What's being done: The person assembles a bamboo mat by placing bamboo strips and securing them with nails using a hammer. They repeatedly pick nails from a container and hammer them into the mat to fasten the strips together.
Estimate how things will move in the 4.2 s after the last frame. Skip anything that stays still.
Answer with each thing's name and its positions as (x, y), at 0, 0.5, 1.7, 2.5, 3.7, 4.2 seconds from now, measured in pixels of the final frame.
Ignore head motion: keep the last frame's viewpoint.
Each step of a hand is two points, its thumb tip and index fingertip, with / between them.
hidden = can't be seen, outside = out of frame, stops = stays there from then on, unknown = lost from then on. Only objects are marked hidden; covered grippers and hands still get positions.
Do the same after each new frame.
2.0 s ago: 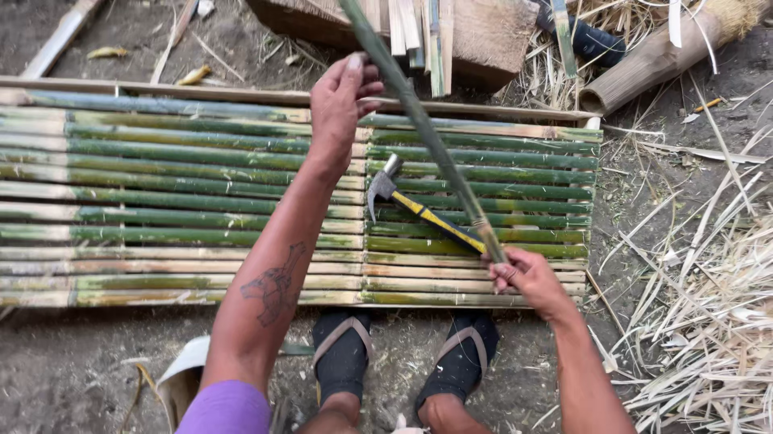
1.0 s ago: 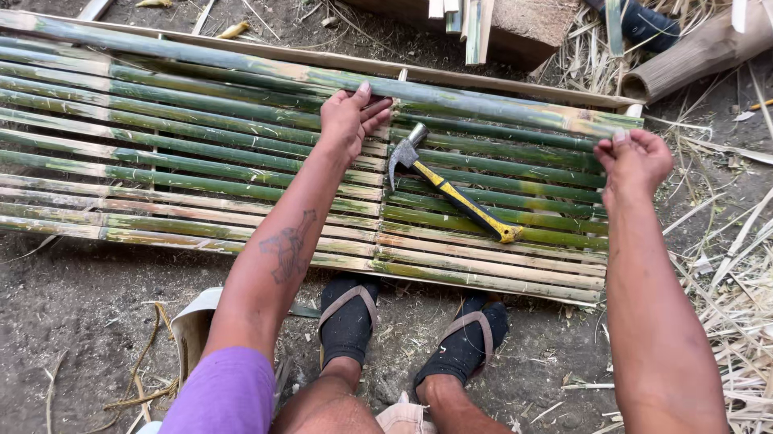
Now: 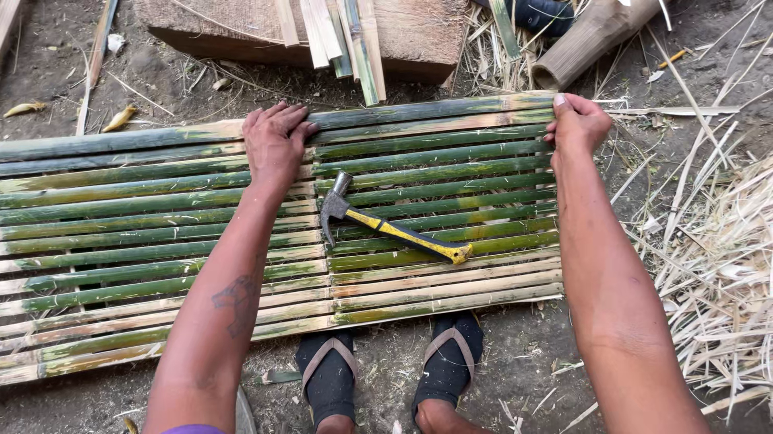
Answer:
long green bamboo strip: (272, 127) (279, 124) (331, 117) stops
yellow and black claw hammer: (389, 229) (389, 229) (365, 229) (256, 384) (599, 196) (609, 167)
left hand: (312, 125)/(305, 111) (307, 125)/(303, 108) (289, 233)/(280, 208) (243, 363)/(238, 364) (504, 125)/(501, 121) (546, 104)/(541, 99)
right hand: (556, 92)/(558, 93) (557, 96)/(554, 99) (394, 246)/(397, 222) (326, 372)/(319, 349) (569, 221)/(565, 220) (574, 203)/(578, 186)

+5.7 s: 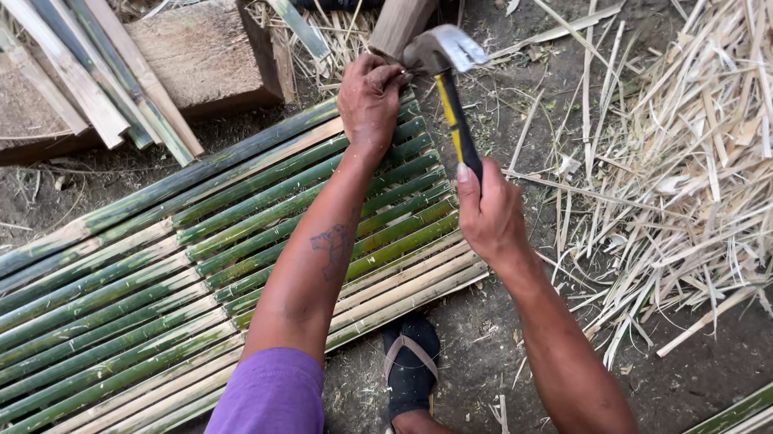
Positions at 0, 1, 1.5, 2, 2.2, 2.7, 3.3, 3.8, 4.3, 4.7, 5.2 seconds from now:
yellow and black claw hammer: (457, 127) (486, 130) (455, 130) (456, 103) (444, 117) (367, 212) (221, 420) (243, 397) (255, 203) (267, 196) (261, 198)
left hand: (404, 76)/(396, 69) (398, 77)/(388, 68) (389, 78)/(386, 63) (382, 79)/(382, 68) (382, 75)/(384, 64) (243, 239)/(248, 237) (232, 395)/(230, 394) (212, 433)/(212, 432) (163, 182)/(160, 174) (185, 163)/(179, 153) (216, 165)/(215, 163)
right hand: (462, 167)/(460, 176) (482, 179)/(482, 181) (460, 158)/(467, 163) (463, 146)/(465, 156) (458, 147)/(464, 156) (388, 253)/(399, 248) (248, 421)/(255, 385) (269, 411)/(282, 387) (276, 241)/(297, 241) (279, 228)/(298, 230) (271, 243)/(294, 254)

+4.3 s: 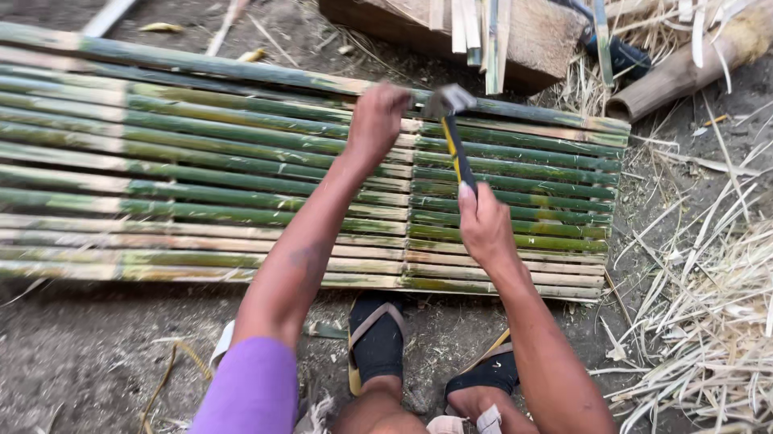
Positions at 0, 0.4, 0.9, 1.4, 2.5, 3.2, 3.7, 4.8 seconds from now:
yellow and black claw hammer: (457, 154) (455, 151) (476, 148) (499, 132) (449, 146) (348, 363) (269, 320) (297, 320)
slatted bamboo mat: (284, 178) (284, 178) (284, 178) (284, 178) (284, 178) (284, 178) (284, 178) (384, 182)
white plastic nail container: (225, 347) (225, 347) (225, 347) (225, 347) (225, 347) (225, 347) (184, 406) (188, 430)
left hand: (407, 97)/(410, 91) (406, 95)/(410, 85) (417, 111)/(419, 109) (405, 107)/(420, 96) (407, 85)/(418, 69) (239, 318)/(188, 310) (177, 362)/(141, 345) (235, 215)/(237, 211)
right hand: (463, 190)/(465, 201) (458, 183)/(462, 194) (476, 188)/(470, 208) (484, 184)/(481, 196) (453, 171)/(463, 176) (381, 401)/(379, 369) (310, 323)/(300, 294) (544, 275)/(540, 262)

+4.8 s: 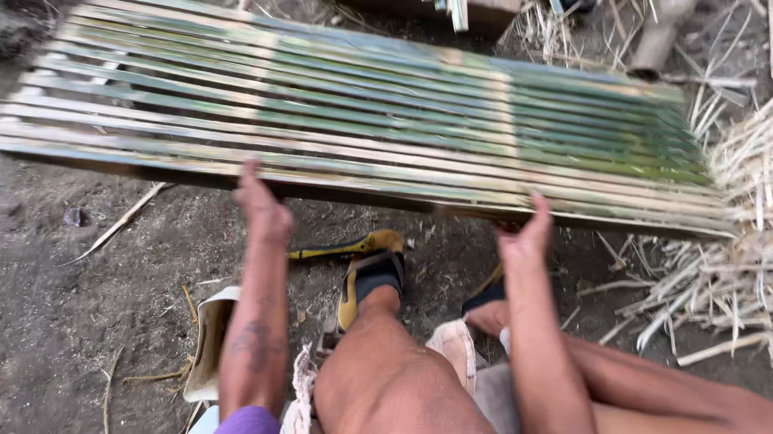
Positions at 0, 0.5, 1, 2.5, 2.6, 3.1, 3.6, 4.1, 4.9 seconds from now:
yellow and black claw hammer: (320, 252) (320, 252) (320, 252) (320, 252) (320, 252) (320, 252) (330, 247) (304, 236) (273, 226)
slatted bamboo mat: (380, 127) (503, 143) (502, 144) (540, 126) stops
white plastic nail container: (217, 346) (217, 346) (217, 346) (217, 346) (217, 346) (217, 346) (217, 346) (217, 346) (224, 243)
left hand: (258, 164)/(259, 171) (407, 193)/(403, 202) (260, 155)/(201, 155) (379, 166)/(382, 153) (366, 174)/(370, 162) (322, 204)/(324, 194) (331, 251)/(330, 237) (256, 271)/(235, 244) (204, 218)/(171, 201)
right hand: (535, 195)/(534, 192) (529, 198)/(524, 211) (516, 200)/(505, 202) (387, 194)/(389, 187) (377, 200)/(387, 201) (339, 262)/(328, 233) (355, 252)/(350, 229) (322, 257)/(336, 246) (297, 253)/(323, 246)

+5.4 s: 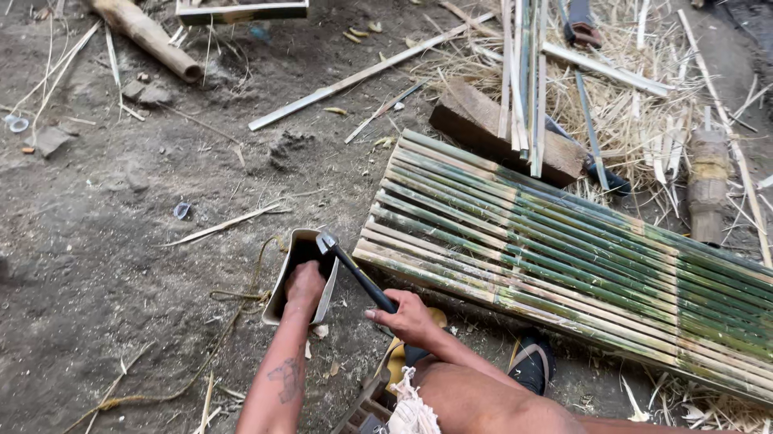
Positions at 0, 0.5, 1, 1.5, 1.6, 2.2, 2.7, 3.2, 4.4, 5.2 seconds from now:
yellow and black claw hammer: (361, 278) (360, 277) (364, 274) (366, 273) (366, 273) (378, 262) (371, 286) (374, 288) (526, 356) (544, 370)
left hand: (319, 270)/(319, 265) (315, 269)/(310, 265) (318, 276)/(310, 272) (319, 274)/(307, 260) (319, 276)/(313, 273) (312, 257)/(307, 252) (318, 261)/(308, 241) (318, 263)/(312, 264) (498, 308)/(502, 302) (493, 319)/(499, 315)
right hand: (366, 316)/(386, 318) (367, 316)/(382, 316) (368, 313)/(384, 314) (370, 312)/(385, 313) (370, 312)/(384, 313) (377, 297)/(384, 299) (376, 316)/(386, 315) (377, 316)/(384, 312) (521, 381)/(514, 396) (539, 388)/(531, 395)

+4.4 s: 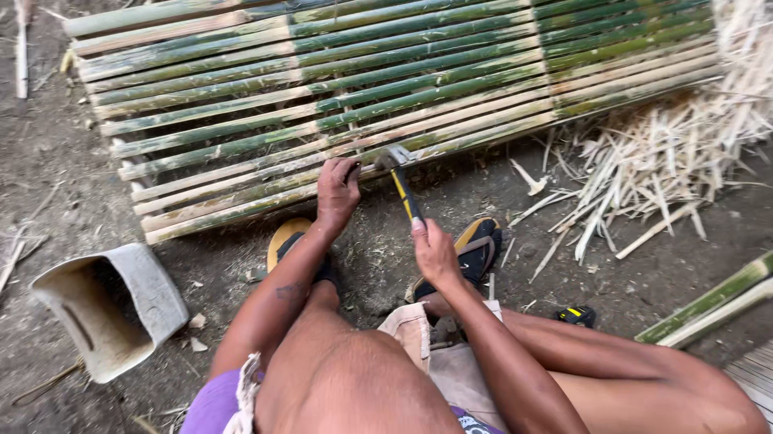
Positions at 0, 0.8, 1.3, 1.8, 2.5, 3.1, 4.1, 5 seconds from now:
yellow and black claw hammer: (407, 199) (414, 217) (402, 210) (409, 202) (414, 215) (407, 205) (420, 207) (240, 218)
left hand: (357, 168)/(356, 160) (363, 179)/(366, 171) (363, 175)/(365, 170) (348, 187)/(332, 171) (348, 190)/(333, 158) (347, 186)/(330, 163) (350, 188)/(331, 156) (165, 271)/(163, 265)
right hand: (414, 224)/(419, 236) (417, 234)/(419, 239) (411, 236)/(415, 246) (417, 223)/(426, 234) (415, 229)/(417, 232) (413, 227)/(412, 237) (425, 218)/(429, 213) (257, 229)/(282, 237)

